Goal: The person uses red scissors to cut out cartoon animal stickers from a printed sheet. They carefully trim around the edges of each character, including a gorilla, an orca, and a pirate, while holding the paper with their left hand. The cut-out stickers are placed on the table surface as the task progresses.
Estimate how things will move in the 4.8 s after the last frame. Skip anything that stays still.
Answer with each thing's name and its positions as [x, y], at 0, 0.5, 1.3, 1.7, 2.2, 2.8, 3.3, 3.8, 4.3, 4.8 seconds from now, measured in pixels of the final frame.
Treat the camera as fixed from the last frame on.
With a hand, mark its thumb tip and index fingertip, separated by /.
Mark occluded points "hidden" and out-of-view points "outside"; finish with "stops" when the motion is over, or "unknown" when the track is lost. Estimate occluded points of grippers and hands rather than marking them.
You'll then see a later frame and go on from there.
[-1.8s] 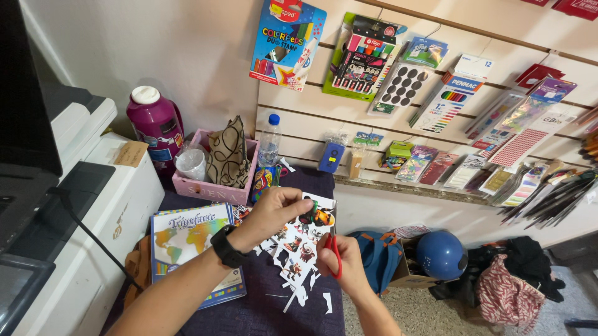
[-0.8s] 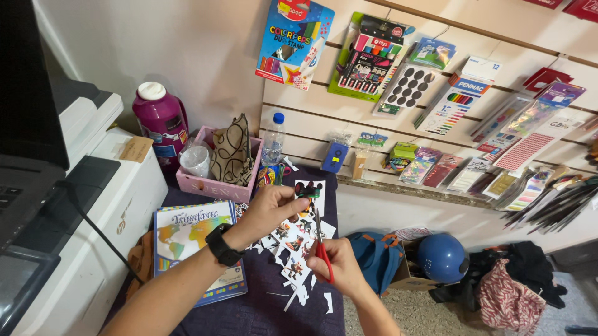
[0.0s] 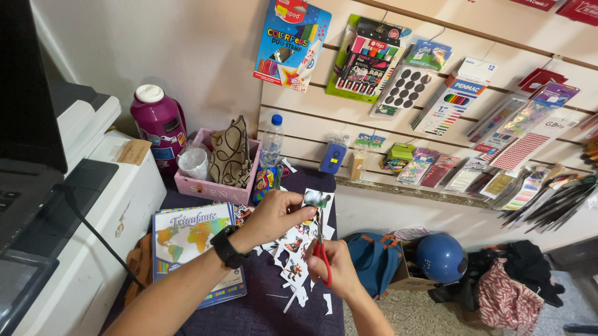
red-handled scissors: [320, 245] [324, 244] [326, 239] [322, 244] [327, 242] [334, 241] [335, 241] [332, 243] [336, 243] [338, 241]
small black, green and orange cartoon sticker: [316, 207] [322, 212] [322, 213] [320, 218] [328, 222] [337, 221] [326, 215] [324, 218] [327, 222] [332, 222]
left hand: [317, 210]/[287, 218] [322, 216]/[294, 223] [323, 218]/[290, 222] [326, 211]/[311, 219] [334, 213]/[325, 225] [339, 213]/[326, 228] [331, 205]/[323, 216] [331, 209]/[311, 219] [335, 214]/[318, 224] [336, 214]/[324, 228]
right hand: [306, 256]/[310, 268] [309, 252]/[312, 269] [315, 249]/[307, 262] [301, 247]/[305, 270] [307, 241]/[305, 264] [316, 238]/[314, 262] [317, 242]/[328, 265] [313, 244]/[324, 267] [316, 244]/[319, 264] [319, 245]/[325, 265]

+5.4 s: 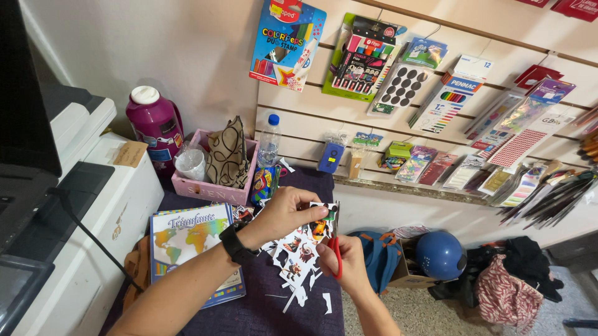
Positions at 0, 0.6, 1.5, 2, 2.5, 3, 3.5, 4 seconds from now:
red-handled scissors: [335, 241] [318, 236] [321, 232] [322, 232] [322, 235] stops
small black, green and orange cartoon sticker: [322, 219] [298, 198] [305, 204] [306, 204] [305, 200] [305, 199] [307, 200] [311, 203]
left hand: [329, 210]/[309, 221] [300, 201]/[292, 204] [307, 208]/[296, 219] [308, 207]/[299, 217] [306, 202]/[298, 209] stops
right hand: [317, 244]/[328, 266] [301, 241]/[316, 258] [306, 239]/[307, 257] [307, 239]/[309, 255] [306, 240]/[314, 256] [308, 248]/[316, 258] [308, 260]/[332, 262] [306, 256]/[328, 260]

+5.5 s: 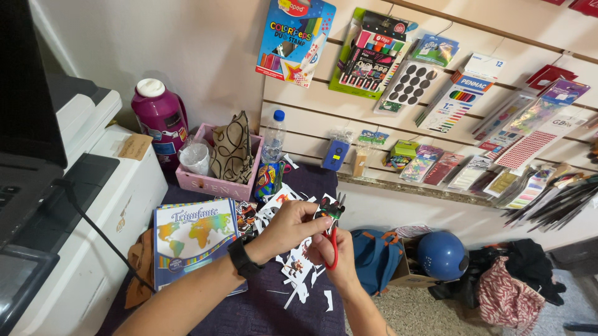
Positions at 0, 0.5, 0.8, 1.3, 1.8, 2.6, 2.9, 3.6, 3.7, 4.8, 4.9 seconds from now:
red-handled scissors: [333, 231] [329, 233] [345, 231] [345, 221] [315, 246] [315, 242] [316, 240] [317, 239] [318, 239] [328, 236] [328, 236]
small black, green and orange cartoon sticker: [327, 209] [308, 202] [302, 216] [308, 214] [309, 207] [312, 207] [312, 206] [314, 213] [314, 213] [323, 212] [322, 211]
left hand: [331, 219]/[306, 232] [305, 209]/[291, 201] [288, 219]/[285, 216] [309, 222]/[303, 200] [306, 209]/[309, 206] [308, 211]/[311, 207] [309, 209]/[312, 205] [309, 215]/[311, 210] [310, 215]/[310, 210] [314, 221]/[318, 218] [313, 217]/[317, 217]
right hand: [314, 234]/[319, 255] [318, 245]/[317, 261] [315, 229]/[328, 218] [314, 219]/[326, 218] [298, 258]/[302, 267] [304, 254]/[307, 264] [303, 248]/[307, 261] [305, 250]/[307, 263] [308, 250]/[307, 264] [321, 239]/[308, 252] [320, 238]/[309, 251]

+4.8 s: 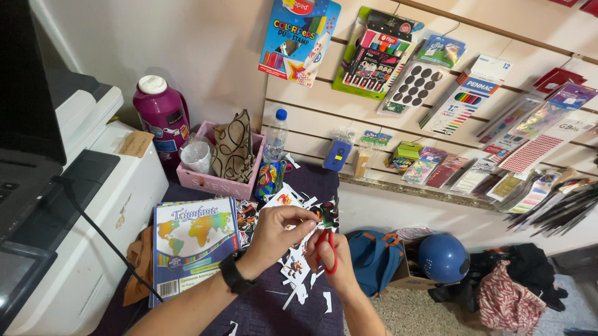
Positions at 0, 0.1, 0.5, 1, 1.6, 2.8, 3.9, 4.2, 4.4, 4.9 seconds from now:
red-handled scissors: [328, 239] [328, 239] [325, 238] [324, 239] [311, 248] [318, 239] [322, 233] [324, 228] stops
small black, green and orange cartoon sticker: [323, 215] [323, 214] [315, 211] [301, 200] [298, 197] [310, 207] [315, 204] [317, 203] [318, 201] [320, 199]
left hand: [314, 223]/[319, 220] [313, 219]/[317, 219] [306, 212]/[309, 212] [298, 205]/[296, 203] [292, 203]/[294, 185] [309, 215]/[320, 199] [317, 217]/[324, 196] [322, 218]/[322, 201] [324, 216]/[324, 198] [326, 211]/[327, 193]
right hand: [321, 241]/[308, 255] [320, 241]/[309, 254] [315, 245]/[312, 261] [310, 250]/[317, 263] [304, 258]/[302, 268] [314, 252]/[309, 263] [304, 245]/[307, 257] [303, 238]/[303, 256] [303, 234]/[301, 253] [308, 229]/[305, 244]

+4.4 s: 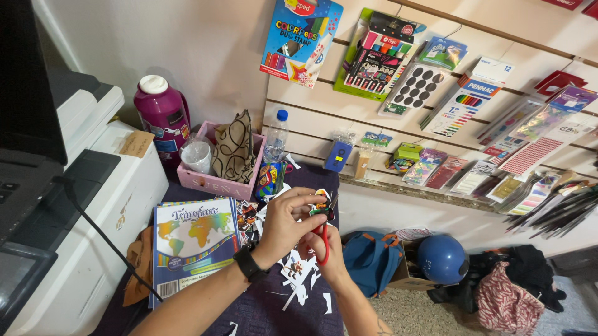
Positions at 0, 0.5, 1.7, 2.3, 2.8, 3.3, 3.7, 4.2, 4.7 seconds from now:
red-handled scissors: [324, 229] [325, 225] [329, 232] [329, 231] [328, 229] [331, 230] [333, 234] [333, 248] [302, 291]
small black, green and orange cartoon sticker: [320, 203] [321, 200] [320, 208] [321, 210] [323, 208] [321, 208] [314, 209] [308, 211] [263, 178]
left hand: [325, 217]/[326, 199] [328, 212]/[329, 194] [317, 209]/[321, 208] [318, 214]/[322, 211] [322, 211]/[326, 207] [318, 210]/[322, 206] [311, 212]/[318, 208] [307, 218]/[300, 194] [263, 184]/[265, 171]
right hand: [304, 235]/[302, 254] [309, 230]/[306, 245] [313, 239]/[318, 252] [314, 242]/[316, 251] [309, 232]/[316, 259] [314, 236]/[326, 253] [317, 241]/[335, 260] [318, 264]/[333, 270] [289, 303]/[299, 301]

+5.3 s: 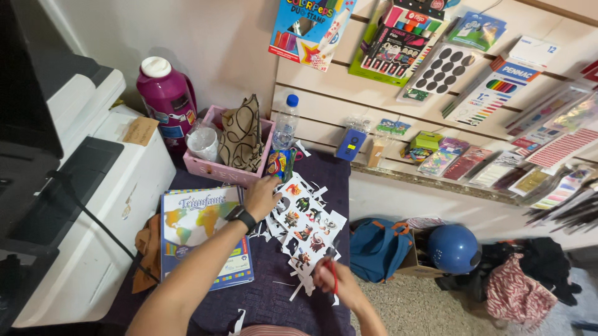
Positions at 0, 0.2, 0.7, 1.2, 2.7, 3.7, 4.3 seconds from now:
red-handled scissors: [331, 267] [360, 250] [345, 239] [367, 224] [340, 238] [340, 234] [344, 251]
printed cartoon animal sticker sheet: [306, 220] [309, 219] [314, 213] [341, 170] [331, 182] [343, 179] [304, 218]
left hand: [281, 193]/[282, 182] [296, 213]/[298, 210] [312, 248]/[306, 220] [317, 221]/[336, 207] [312, 233]/[336, 201] [320, 231]/[340, 191] [287, 259]/[302, 221]
right hand: [319, 267]/[317, 277] [344, 245]/[349, 242] [327, 238]/[342, 234] [341, 222]/[360, 213] [326, 257]/[345, 252] [323, 250]/[335, 245] [333, 268]/[356, 269]

